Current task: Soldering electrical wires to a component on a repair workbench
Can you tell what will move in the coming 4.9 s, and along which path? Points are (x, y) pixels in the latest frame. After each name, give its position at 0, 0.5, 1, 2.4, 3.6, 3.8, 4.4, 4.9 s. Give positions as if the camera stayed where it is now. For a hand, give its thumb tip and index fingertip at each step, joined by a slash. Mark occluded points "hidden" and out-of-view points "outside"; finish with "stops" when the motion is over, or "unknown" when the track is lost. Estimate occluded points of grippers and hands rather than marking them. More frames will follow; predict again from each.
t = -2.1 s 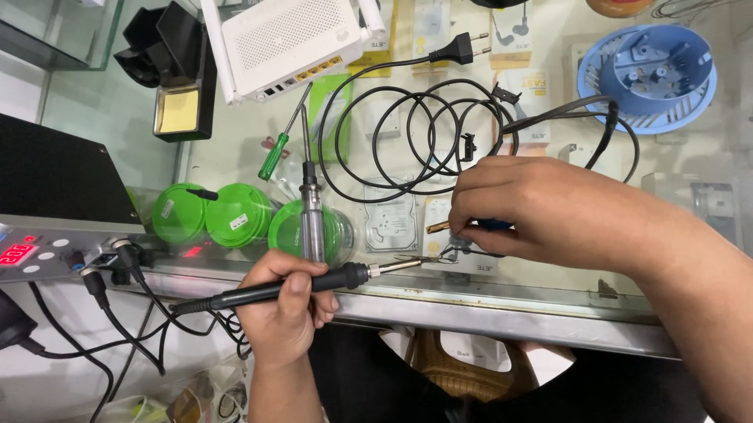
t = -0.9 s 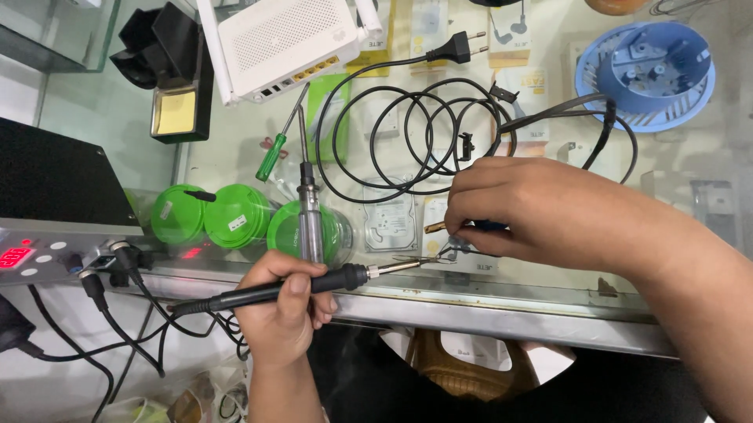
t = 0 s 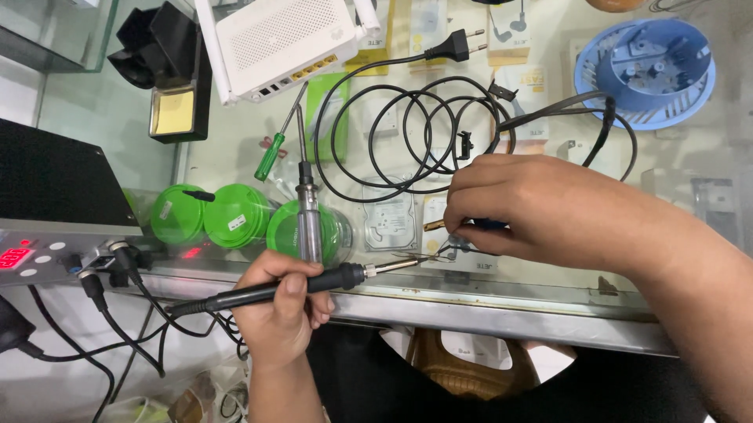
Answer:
black soldering iron: (312, 282) (312, 282) (313, 280) (293, 280) (334, 326) (294, 286) (279, 255) (302, 252)
blue solder wire spool: (489, 224) (489, 224) (489, 225) (511, 197) (487, 215) (491, 210) (497, 206) (491, 214)
clear-handled screwdriver: (307, 201) (307, 201) (307, 201) (307, 201) (307, 201) (307, 201) (282, 157) (296, 155)
left hand: (295, 274)/(313, 273) (299, 274)/(315, 271) (298, 274)/(314, 271) (303, 274)/(306, 267) (343, 324)/(344, 312) (302, 281)/(319, 271) (286, 248)/(291, 243) (328, 237)/(322, 247)
right hand: (456, 235)/(456, 234) (455, 236)/(455, 235) (455, 237)/(457, 236) (482, 209)/(481, 210) (453, 234)/(451, 230) (458, 230)/(457, 229) (465, 226)/(458, 225) (456, 234)/(453, 228)

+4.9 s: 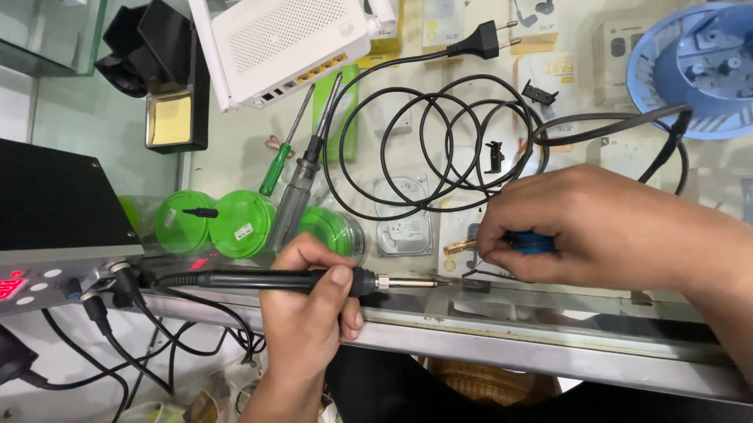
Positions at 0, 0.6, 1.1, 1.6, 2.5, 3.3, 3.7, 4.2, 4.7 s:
black soldering iron: (315, 281) (321, 280) (322, 280) (322, 279) (323, 280) (325, 286) (326, 287) (324, 342) (366, 367)
blue solder wire spool: (531, 242) (529, 246) (527, 249) (525, 252) (525, 253) (526, 253) (525, 252) (527, 253) (529, 258)
left hand: (344, 264)/(338, 273) (350, 264)/(346, 271) (351, 265)/(347, 271) (352, 265)/(351, 270) (352, 265)/(350, 271) (357, 274)/(353, 275) (357, 276)/(351, 276) (341, 330)/(338, 314) (376, 360)/(367, 346)
right hand: (489, 264)/(485, 256) (486, 260)/(486, 260) (489, 260)/(484, 260) (487, 263)/(481, 263) (488, 264)/(480, 264) (486, 267)/(480, 264) (487, 264)/(484, 266) (488, 266)/(485, 265) (489, 269)/(486, 271)

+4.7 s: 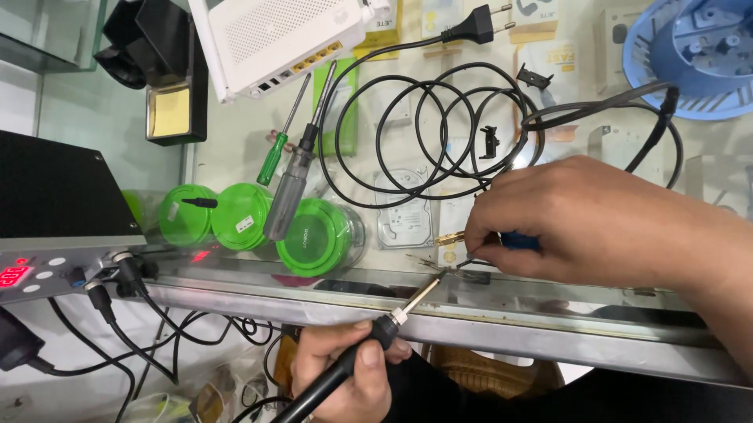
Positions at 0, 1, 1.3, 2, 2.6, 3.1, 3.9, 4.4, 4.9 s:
black soldering iron: (359, 350) (363, 356) (360, 356) (358, 355) (359, 353) (360, 354) (358, 352) (356, 353) (285, 327)
blue solder wire spool: (520, 241) (519, 240) (518, 241) (521, 239) (528, 251) (524, 252) (522, 252) (523, 252) (535, 238)
left hand: (368, 342)/(361, 330) (377, 352)/(368, 335) (373, 351)/(365, 334) (369, 348)/(363, 331) (373, 347)/(363, 330) (374, 347)/(366, 330) (371, 344)/(364, 331) (367, 345)/(361, 330) (281, 321)/(294, 306)
right hand: (481, 253)/(478, 255) (478, 252)/(478, 256) (478, 250)/(478, 255) (483, 250)/(477, 248) (492, 257)/(493, 259) (490, 258)/(489, 255) (490, 255)/(492, 253) (488, 252)/(493, 252) (494, 250)/(490, 245)

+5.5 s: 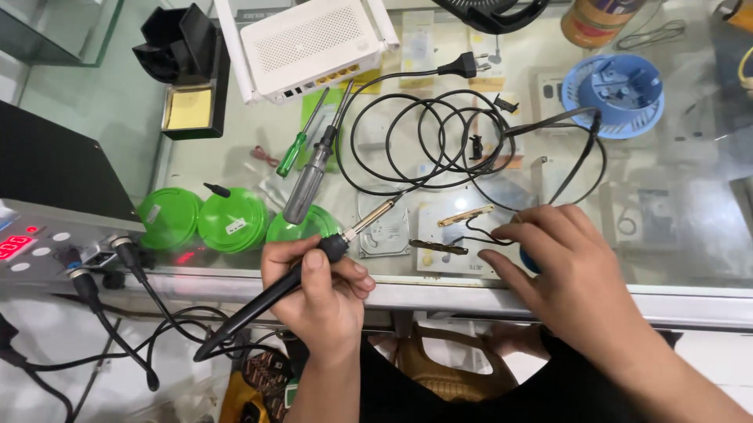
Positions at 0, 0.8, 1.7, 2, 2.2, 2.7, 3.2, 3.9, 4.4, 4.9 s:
black soldering iron: (306, 270) (303, 274) (353, 306) (383, 308) (376, 304) (376, 314) (378, 312) stops
blue solder wire spool: (531, 257) hidden (527, 225) hidden hidden hidden hidden hidden hidden hidden
left hand: (314, 253)/(311, 246) (316, 259)/(316, 251) (364, 291)/(354, 281) (392, 295)/(380, 288) (388, 296)/(370, 288) (388, 304)/(369, 300) (390, 298)/(373, 298) stops
right hand: (484, 256)/(498, 233) (461, 250)/(465, 248) (497, 231)/(480, 208) (474, 209)/(463, 210) (479, 204)/(473, 204) (475, 214)/(472, 211) stops

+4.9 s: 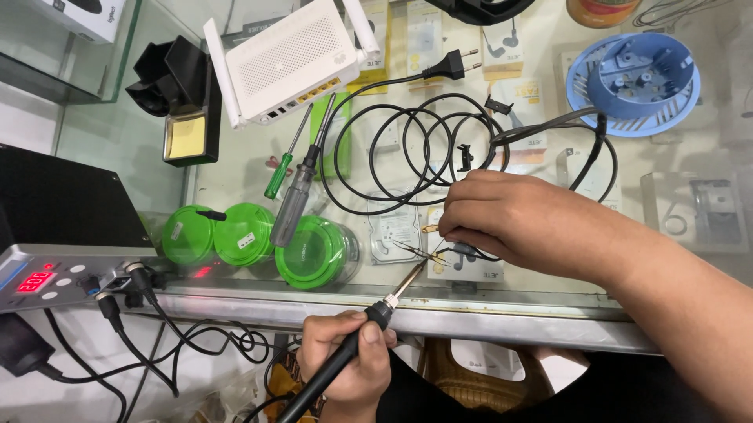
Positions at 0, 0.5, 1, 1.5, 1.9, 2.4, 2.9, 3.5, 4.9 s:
right hand: (447, 235)/(447, 235) (446, 236)/(446, 235) (445, 237)/(443, 234) (444, 238)/(442, 235) (445, 238)/(443, 237) (445, 238)/(445, 237) (445, 239)/(441, 234) (446, 240)/(446, 237) (444, 277)/(458, 259)

